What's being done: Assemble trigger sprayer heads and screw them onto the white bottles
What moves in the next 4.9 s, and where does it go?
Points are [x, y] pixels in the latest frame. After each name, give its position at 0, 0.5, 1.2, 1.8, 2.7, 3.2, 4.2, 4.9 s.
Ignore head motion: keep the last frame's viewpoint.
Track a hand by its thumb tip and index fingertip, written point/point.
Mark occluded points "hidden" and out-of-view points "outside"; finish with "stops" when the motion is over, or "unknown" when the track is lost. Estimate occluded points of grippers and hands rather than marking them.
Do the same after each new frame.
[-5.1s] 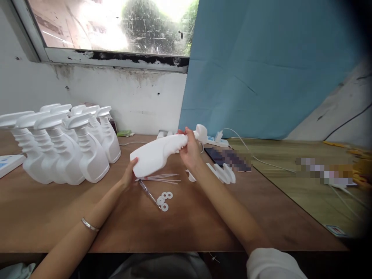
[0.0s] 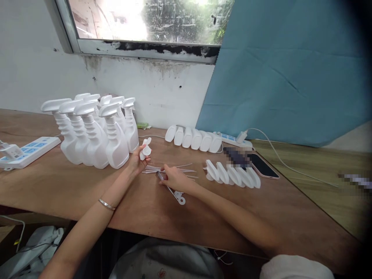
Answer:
white trigger sprayer head: [145, 149] [164, 165] [171, 170] [170, 170] [167, 170] [164, 164] [176, 165] [197, 173]
clear-handled screwdriver: [167, 185] [202, 171] [187, 187] [194, 178] [190, 175] [192, 175] [212, 202] [197, 204]
white ring gasket: [147, 151] [165, 167] [172, 171] [170, 172] [169, 180] [174, 189] stops
left hand: [146, 146]/[148, 148] [166, 161]/[168, 164] [172, 165]/[175, 171] [172, 166]/[173, 174] [176, 173]/[171, 172] [171, 167]/[164, 166] [179, 168]/[173, 164] [208, 178]/[199, 179]
right hand: [161, 182]/[163, 172] [204, 173]/[216, 170] [187, 191]/[189, 195] [192, 183]/[200, 180] [192, 175]/[198, 173] [194, 174]/[200, 172] [205, 186]/[198, 174] [202, 189]/[202, 174]

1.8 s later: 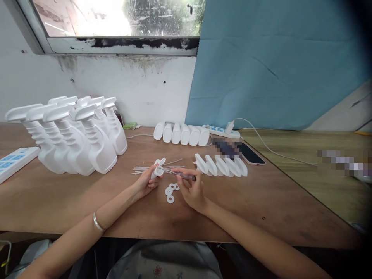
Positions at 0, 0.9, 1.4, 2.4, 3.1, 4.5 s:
white trigger sprayer head: [158, 169] [155, 169] [151, 163] [162, 163] [182, 169] [250, 167]
clear-handled screwdriver: [179, 174] [176, 172] [179, 171] [200, 195] [187, 199] [187, 199]
white ring gasket: [159, 170] [157, 179] [163, 188] stops
left hand: [159, 164]/[160, 172] [163, 171]/[159, 171] [158, 165]/[151, 165] [165, 166]/[160, 163] [193, 173]/[185, 174] [151, 172]/[155, 161]
right hand: [178, 179]/[184, 176] [177, 172]/[184, 169] [180, 170]/[187, 167] [191, 181]/[185, 170] [188, 184]/[187, 169] [270, 161]/[274, 156]

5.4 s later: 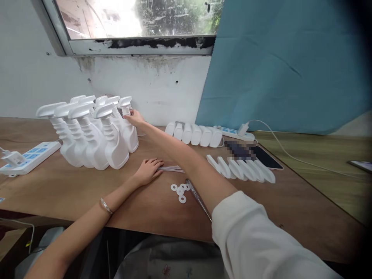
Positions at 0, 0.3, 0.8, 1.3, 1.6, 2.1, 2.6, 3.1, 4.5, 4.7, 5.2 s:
white plastic bottle: [130, 135] [139, 128] [187, 166] [182, 176] [185, 170] [179, 182] [108, 163] [152, 133] [160, 133] stops
white trigger sprayer head: [126, 102] [153, 94] [226, 142] [249, 153] [249, 157] [240, 160] [241, 160] [241, 160] [215, 157] [186, 167] [167, 178]
thin plastic dip tube: hidden hidden hidden hidden hidden hidden hidden [201, 213] [241, 223] [255, 213] [228, 201]
left hand: [163, 171]/[165, 165] [162, 169]/[162, 159] [166, 169]/[173, 166] [158, 173]/[164, 177] [152, 181]/[159, 172] [155, 193]/[153, 178] [89, 170]/[90, 163] [156, 135]/[143, 133] [180, 155]/[179, 140] [186, 177]/[190, 161] [176, 180]/[176, 175]
right hand: [123, 117]/[128, 116] [145, 107]/[150, 106] [225, 138]/[216, 144] [231, 155]/[221, 159] [229, 155]/[220, 158] [224, 158]/[214, 163] unknown

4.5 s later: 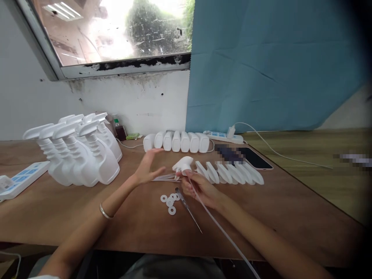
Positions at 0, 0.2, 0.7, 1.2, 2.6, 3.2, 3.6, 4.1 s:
clear-handled screwdriver: [188, 208] [188, 208] [188, 208] [188, 208] [188, 208] [161, 163] [158, 175] [160, 178]
white trigger sprayer head: [184, 164] [160, 176] [149, 189] [138, 176] [151, 177] [152, 179] [152, 179] hidden
thin plastic dip tube: [222, 230] [233, 218] [209, 208] [198, 195] [164, 186] stops
white ring gasket: hidden hidden hidden [144, 171] [154, 174] [156, 176] [156, 173] hidden
left hand: [164, 165]/[162, 149] [167, 186]/[173, 169] [160, 190]/[162, 185] [138, 168]/[148, 167] [155, 166]/[160, 172] [157, 169]/[162, 178] [155, 169]/[157, 177] unknown
right hand: [186, 172]/[178, 176] [165, 184]/[164, 196] [156, 187]/[161, 199] [169, 160]/[170, 166] [177, 193]/[178, 183] [168, 165]/[165, 155] [162, 175]/[161, 179] [160, 179]/[165, 185]

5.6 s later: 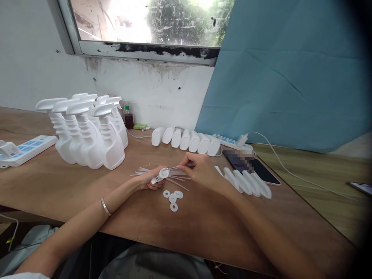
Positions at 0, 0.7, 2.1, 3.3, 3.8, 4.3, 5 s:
clear-handled screwdriver: [180, 166] [175, 183] [173, 189] stops
white trigger sprayer head: [161, 176] [163, 185] [212, 167] [279, 209] [281, 212] [282, 215] [282, 215]
white ring gasket: [164, 173] [167, 190] [167, 194] stops
white spray bottle with trigger head: hidden hidden [123, 130] [123, 130] [123, 130] [123, 130] [112, 140]
left hand: [167, 166]/[163, 179] [172, 184]/[169, 185] [170, 182]/[170, 170] stops
right hand: [180, 166]/[184, 169] [178, 181]/[182, 181] [214, 169]/[217, 171] [287, 219]/[294, 224] [289, 222]/[306, 227] [184, 181]/[182, 171] [107, 117]/[114, 117]

